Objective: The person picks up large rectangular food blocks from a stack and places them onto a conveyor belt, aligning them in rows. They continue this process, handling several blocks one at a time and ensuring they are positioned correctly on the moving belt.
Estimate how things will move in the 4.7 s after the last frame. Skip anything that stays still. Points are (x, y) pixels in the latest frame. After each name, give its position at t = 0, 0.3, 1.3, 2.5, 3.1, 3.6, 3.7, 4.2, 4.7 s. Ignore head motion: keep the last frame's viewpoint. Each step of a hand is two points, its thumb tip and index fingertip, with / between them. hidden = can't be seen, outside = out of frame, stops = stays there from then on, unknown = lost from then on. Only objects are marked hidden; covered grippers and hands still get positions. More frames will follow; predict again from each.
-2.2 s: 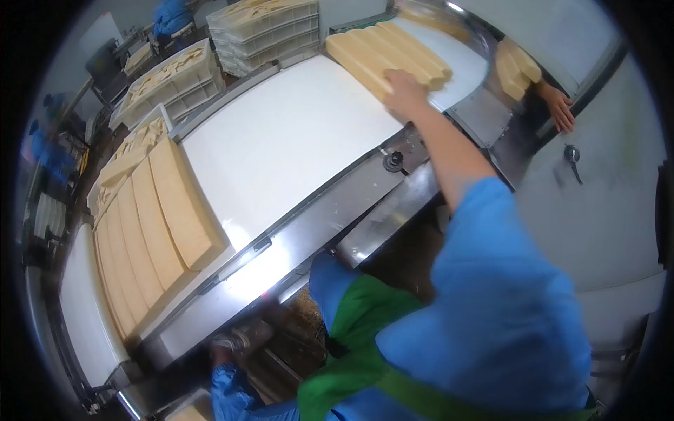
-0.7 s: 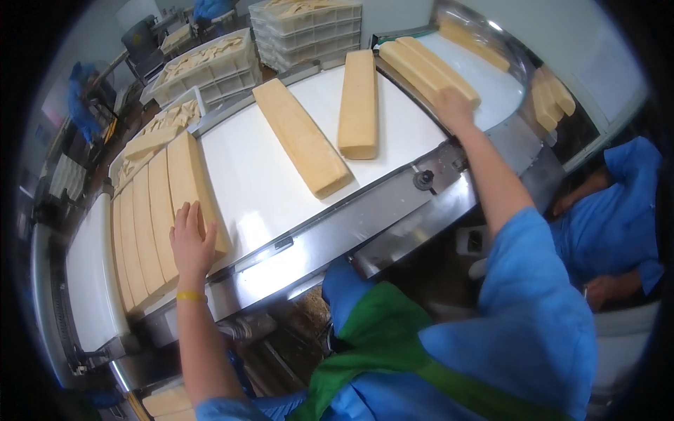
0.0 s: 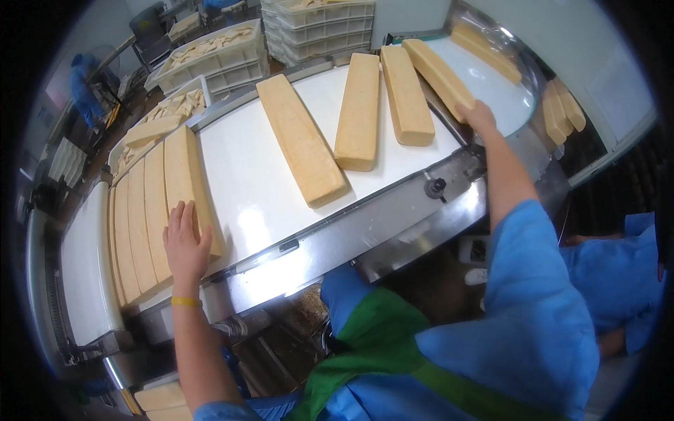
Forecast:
long pale yellow food block: (300, 140) (300, 140) (181, 188) (167, 227) stops
long pale yellow food block: (440, 79) (442, 92) (262, 140) (256, 164) stops
long pale yellow food block: hidden hidden hidden outside outside outside outside outside (176, 262)
left hand: (206, 229)/(189, 203) (202, 231)/(185, 205) (246, 244)/(216, 208) (182, 376)/(173, 371) outside outside outside outside (217, 416)/(180, 373)
right hand: (459, 105)/(471, 109) (454, 84)/(455, 99) (303, 198)/(303, 143) (314, 229)/(310, 203) (318, 223)/(315, 198) (321, 222)/(320, 197) (321, 222)/(319, 198) (254, 360)/(232, 345) (251, 346)/(245, 262)

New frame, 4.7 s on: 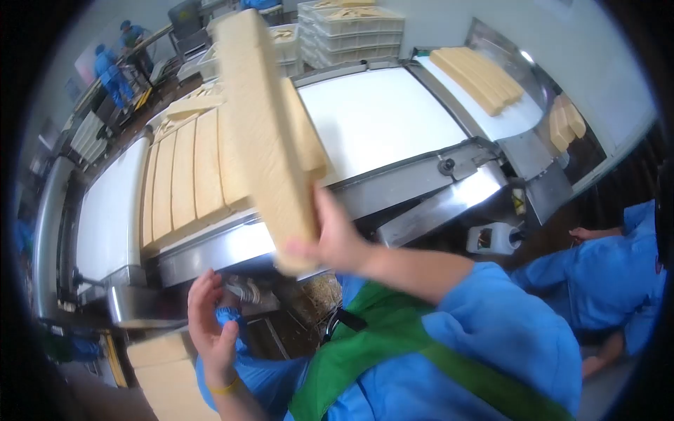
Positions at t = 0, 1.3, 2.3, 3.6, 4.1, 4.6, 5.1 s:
long pale yellow food block: (467, 82) (467, 82) (467, 82) (467, 82) (406, 93) (355, 107) (355, 107)
long pale yellow food block: (481, 78) (481, 78) (481, 78) (481, 78) (481, 78) (416, 82) (286, 132)
left hand: (232, 323)/(204, 279) (263, 313)/(254, 300) (267, 319)/(255, 306) (266, 204)/(259, 185) (275, 191)/(263, 172) (269, 191)/(257, 172) (266, 191)/(252, 173)
right hand: (289, 244)/(297, 179) (344, 186)/(344, 166) (347, 186)/(345, 174) (389, 124)/(393, 114) (422, 112)/(423, 117) (424, 104)/(431, 105) (453, 102)/(463, 104)

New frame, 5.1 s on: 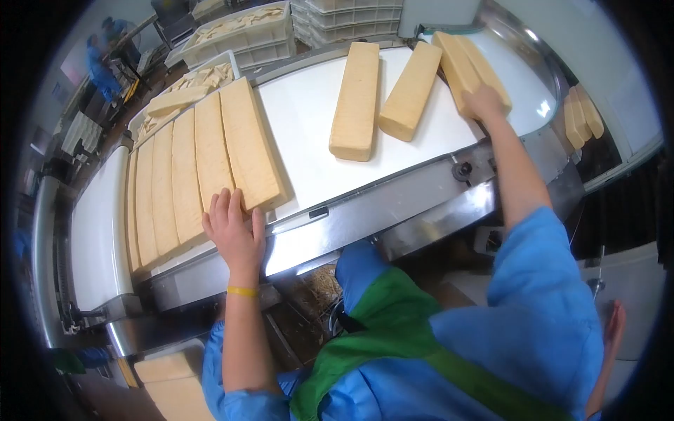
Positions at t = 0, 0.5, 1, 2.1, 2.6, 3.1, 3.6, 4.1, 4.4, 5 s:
long pale yellow food block: (459, 74) (423, 88) (337, 108) (310, 113) (310, 113) (310, 113) (310, 113) (310, 113) (310, 113) hidden
long pale yellow food block: (487, 72) (487, 72) (487, 72) (462, 83) (328, 109) (260, 178) (260, 178) (260, 178) (260, 178) hidden
left hand: (253, 210)/(236, 190) (255, 208)/(237, 190) (273, 215)/(245, 190) (249, 210)/(230, 194) (250, 210)/(232, 194) (252, 212)/(232, 202) (255, 217)/(231, 207) (206, 286)/(193, 281) (173, 352)/(167, 349) outside
right hand: (469, 92)/(480, 94) (418, 98)/(426, 88) (343, 133)/(348, 100) (484, 88)/(487, 93) (348, 131)/(357, 109) (403, 166)/(407, 149) (406, 168)/(409, 156) (410, 167)/(411, 155) (409, 167)/(409, 154) (358, 221)/(345, 213)

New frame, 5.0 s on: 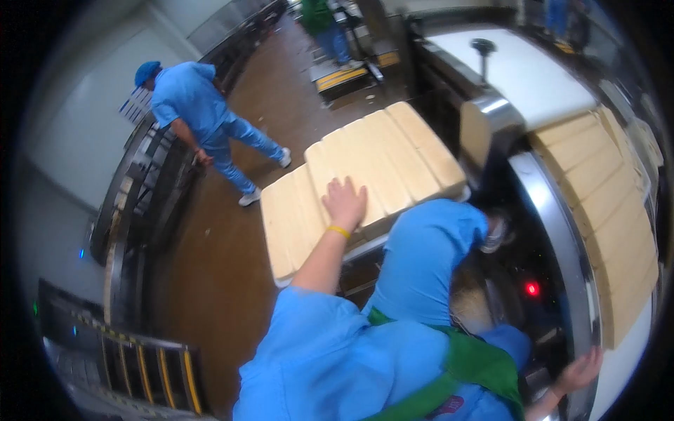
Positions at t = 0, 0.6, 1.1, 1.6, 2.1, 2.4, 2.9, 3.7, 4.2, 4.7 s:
long pale yellow food block: (324, 179) (324, 179) (324, 179) (324, 179) (324, 179) (325, 184) (326, 193) (470, 156) hidden (636, 282)
right hand: (589, 356)/(596, 347) (503, 332)/(507, 327) (495, 326)/(498, 324) (492, 322)/(495, 320) (492, 323)/(495, 321) (493, 324)/(496, 322) (498, 327)/(501, 324) (473, 302)/(497, 236) unknown

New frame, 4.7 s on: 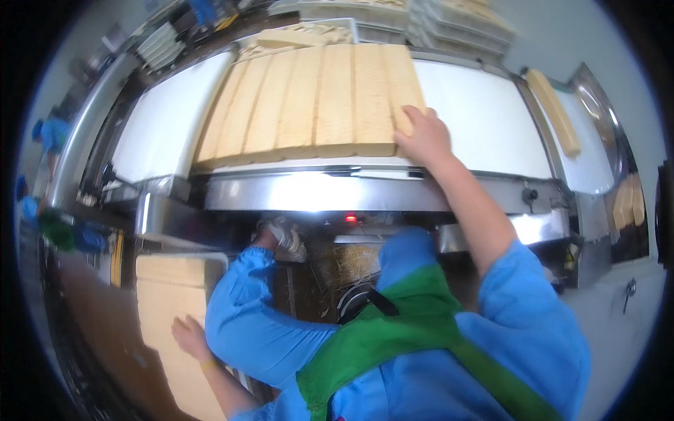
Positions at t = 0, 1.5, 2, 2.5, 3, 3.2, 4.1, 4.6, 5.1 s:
long pale yellow food block: (404, 97) (373, 100) stops
long pale yellow food block: (554, 112) (504, 114) (405, 98) (369, 102) stops
long pale yellow food block: (174, 326) (178, 330) (177, 335) (160, 349) (401, 88) (467, 84) (416, 95) (368, 97) (368, 97)
long pale yellow food block: (172, 305) (172, 305) (172, 305) (172, 305) (172, 305) (172, 305) (175, 328) (154, 232) (469, 104)
left hand: (186, 317)/(175, 319) (186, 320)/(176, 323) (187, 336)/(175, 344) (166, 373)/(155, 357) (191, 298)/(170, 266) (178, 300)/(171, 291) (178, 335)/(169, 338) (204, 360)/(137, 282) (203, 282)/(193, 271)
right hand: (401, 134)/(411, 108) (483, 124)/(502, 113) (411, 125)/(419, 107) (305, 274)/(286, 252) (388, 180)/(428, 113) (469, 119)/(481, 94) (391, 152)/(394, 124) (277, 357)/(232, 257) (477, 142)/(487, 114)

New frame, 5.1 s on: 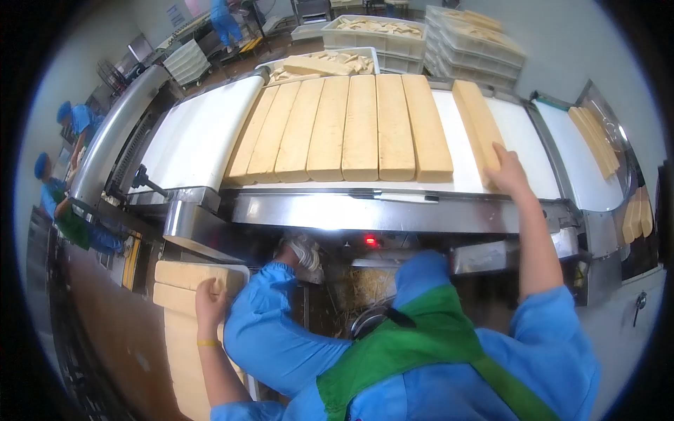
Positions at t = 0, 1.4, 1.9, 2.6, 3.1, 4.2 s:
long pale yellow food block: (480, 132) (425, 124) stops
long pale yellow food block: (190, 299) (152, 260) (481, 117) (450, 122) stops
long pale yellow food block: (194, 277) (194, 277) (188, 278) (190, 295) (159, 300) (463, 122)
left hand: (225, 290)/(215, 279) (197, 325)/(151, 276) (212, 274)/(207, 271) (199, 309)/(179, 302) (169, 340)/(173, 310) (408, 186)/(405, 169)
right hand: (488, 167)/(497, 141) (301, 316)/(268, 252) (497, 159)/(508, 136) (459, 156)/(467, 138) (343, 273)/(329, 238) (458, 147)/(465, 132)

